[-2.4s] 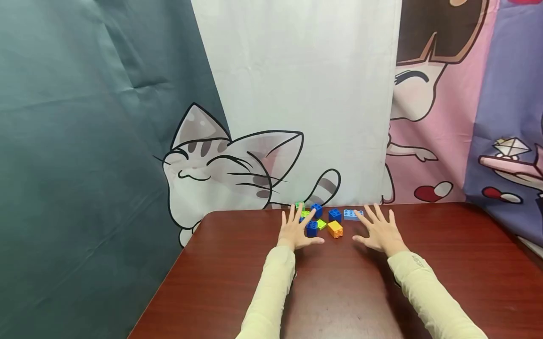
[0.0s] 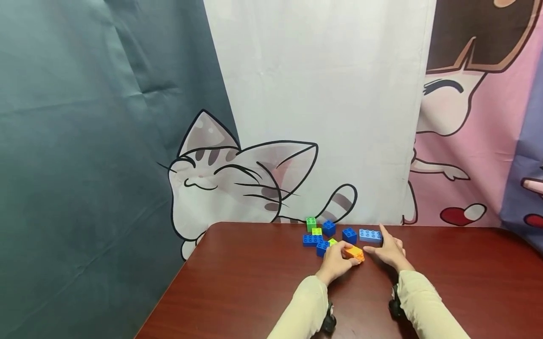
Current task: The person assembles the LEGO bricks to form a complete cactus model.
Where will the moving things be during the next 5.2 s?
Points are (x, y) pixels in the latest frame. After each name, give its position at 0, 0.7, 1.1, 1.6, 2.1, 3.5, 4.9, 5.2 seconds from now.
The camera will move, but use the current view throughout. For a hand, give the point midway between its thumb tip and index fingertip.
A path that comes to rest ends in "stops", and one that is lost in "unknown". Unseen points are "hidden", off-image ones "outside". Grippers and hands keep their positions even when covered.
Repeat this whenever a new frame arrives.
orange LEGO brick: (355, 254) (357, 266) (356, 264) (352, 262) (347, 270) (334, 270) (336, 275) (337, 275)
long light blue LEGO brick: (371, 235) (371, 239) (372, 240) (376, 234) (359, 224) (352, 263) (341, 262) (341, 262)
left hand: (356, 256) (354, 262) (358, 266) (354, 262) (347, 268) (332, 267) stops
right hand: (374, 236) (375, 242) (374, 242) (379, 235) (360, 221) (354, 258) (340, 257) (340, 257)

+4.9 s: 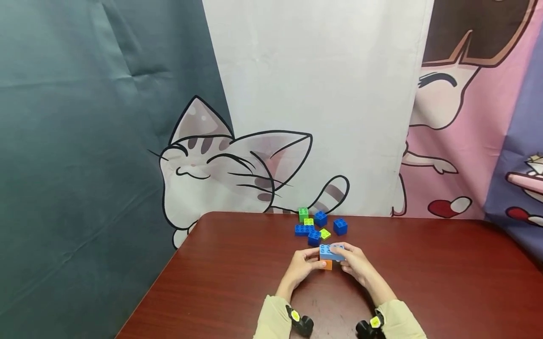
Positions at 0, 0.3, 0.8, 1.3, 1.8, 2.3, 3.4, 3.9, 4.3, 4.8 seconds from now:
left hand: (325, 257) (325, 257) (324, 251) (325, 252) (324, 252) (325, 252) (311, 244) (300, 236) (298, 231) (301, 231)

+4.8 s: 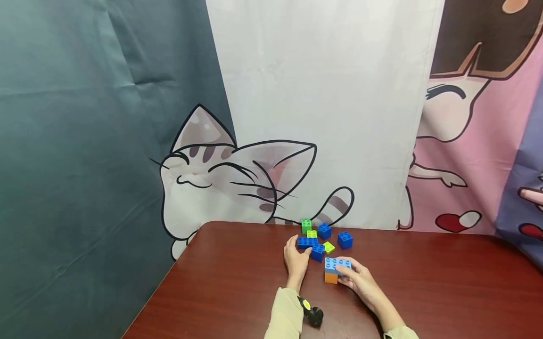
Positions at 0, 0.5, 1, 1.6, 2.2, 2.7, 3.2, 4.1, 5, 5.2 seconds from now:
left hand: (304, 242) (304, 242) (305, 238) (309, 235) (312, 234) (311, 234) (311, 236) (314, 237) (311, 233) (310, 232)

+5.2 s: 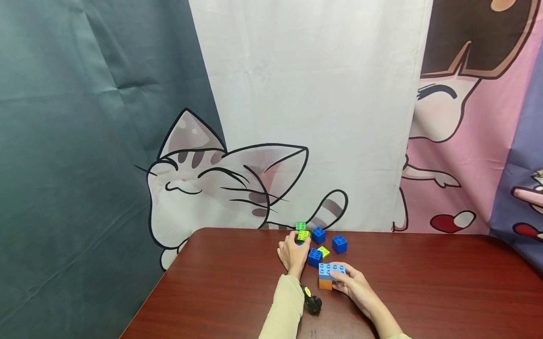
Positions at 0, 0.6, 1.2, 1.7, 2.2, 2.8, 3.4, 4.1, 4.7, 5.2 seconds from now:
lime green square LEGO brick: (304, 235) (302, 233) (299, 233) (297, 234) (292, 236) (288, 242) (301, 263) (304, 266) (310, 263) (314, 264)
left hand: (304, 237) (303, 234) (300, 235) (297, 235) (294, 237) (290, 243) (301, 263) (305, 268) (312, 264) (316, 266)

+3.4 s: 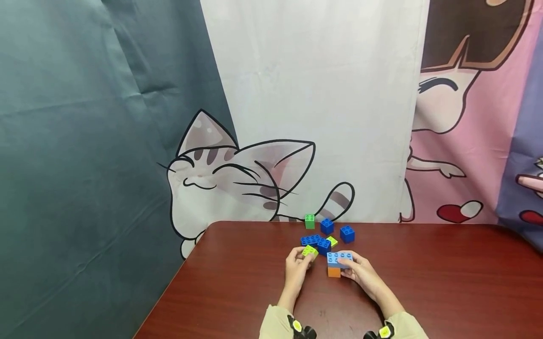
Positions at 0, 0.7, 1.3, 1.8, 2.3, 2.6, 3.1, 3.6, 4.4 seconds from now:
lime green square LEGO brick: (310, 251) (312, 253) (318, 251) (322, 251) (328, 255) stops
left hand: (310, 251) (314, 255) (320, 252) (324, 253) (329, 254) stops

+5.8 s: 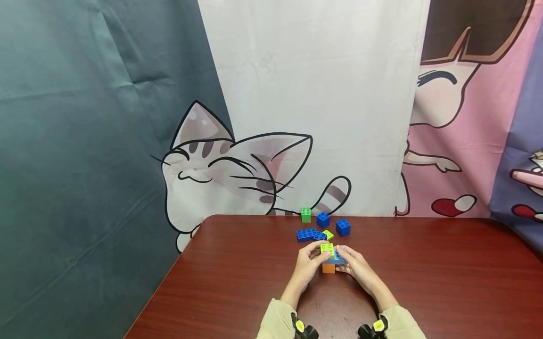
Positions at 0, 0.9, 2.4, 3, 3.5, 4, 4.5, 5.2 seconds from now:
left hand: (330, 248) (331, 249) (331, 250) (331, 252) (332, 252) (331, 251) (331, 251) (305, 239)

